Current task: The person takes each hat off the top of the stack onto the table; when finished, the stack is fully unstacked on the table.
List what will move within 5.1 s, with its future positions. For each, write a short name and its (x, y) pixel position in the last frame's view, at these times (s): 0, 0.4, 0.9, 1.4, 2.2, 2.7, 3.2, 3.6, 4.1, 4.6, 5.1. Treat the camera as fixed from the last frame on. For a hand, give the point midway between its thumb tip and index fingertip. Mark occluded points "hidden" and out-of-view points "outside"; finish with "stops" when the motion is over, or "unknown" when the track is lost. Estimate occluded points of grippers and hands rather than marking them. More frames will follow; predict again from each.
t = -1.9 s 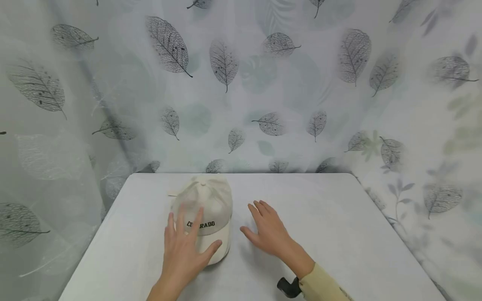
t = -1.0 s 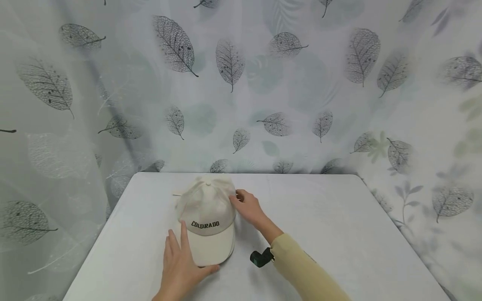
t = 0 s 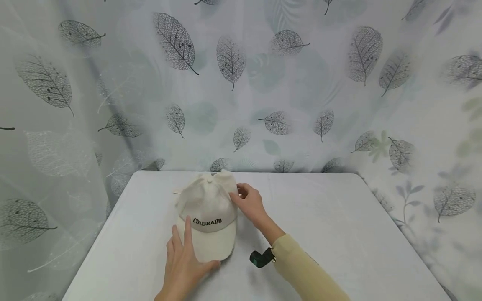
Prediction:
cream Colorado baseball cap: (208, 213) (220, 204) (256, 198) (292, 199) (337, 211) (354, 215) (358, 220) stops
left hand: (206, 240) (218, 232) (246, 228) (281, 231) (325, 244) (342, 246) (345, 248) (347, 250) (327, 239) (232, 232) (174, 252)
right hand: (234, 190) (244, 179) (279, 172) (315, 180) (361, 198) (379, 204) (384, 210) (386, 210) (369, 178) (263, 181) (236, 189)

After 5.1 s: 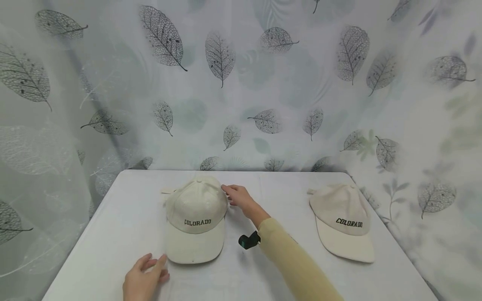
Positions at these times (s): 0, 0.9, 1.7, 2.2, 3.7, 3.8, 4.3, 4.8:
pale greenish-white Colorado baseball cap: (196, 218) (195, 218) (197, 213) (199, 211) (281, 195) (285, 197) (295, 206) (294, 210)
left hand: (160, 253) (172, 255) (175, 250) (176, 247) (262, 221) (267, 223) (280, 234) (280, 237)
right hand: (226, 187) (224, 189) (225, 185) (232, 191) (310, 179) (314, 181) (322, 188) (323, 192)

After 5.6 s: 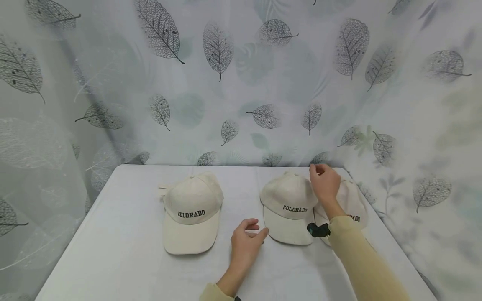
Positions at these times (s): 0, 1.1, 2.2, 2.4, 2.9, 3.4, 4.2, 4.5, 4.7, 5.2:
cream Colorado baseball cap: (192, 212) (192, 212) (172, 215) (173, 215) (175, 204) (213, 182) (237, 198) (235, 203) stops
left hand: (265, 225) (165, 241) (150, 244) (150, 244) (152, 233) (195, 212) (221, 224) (219, 229) stops
right hand: (315, 166) (225, 189) (203, 194) (203, 193) (207, 181) (244, 162) (264, 179) (261, 186) stops

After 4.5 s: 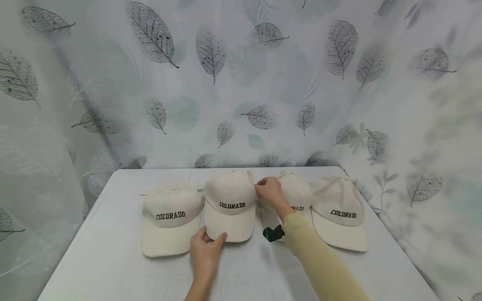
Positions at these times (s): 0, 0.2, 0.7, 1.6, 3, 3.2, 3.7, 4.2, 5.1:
cream Colorado baseball cap: (171, 216) (171, 216) (171, 216) (171, 216) (170, 216) (168, 216) (165, 213) (170, 197) (168, 204)
left hand: (217, 230) (218, 231) (219, 231) (160, 230) (152, 247) (146, 249) (139, 246) (147, 227) (146, 233)
right hand: (258, 186) (260, 188) (258, 189) (226, 167) (200, 193) (198, 194) (196, 191) (199, 174) (197, 181)

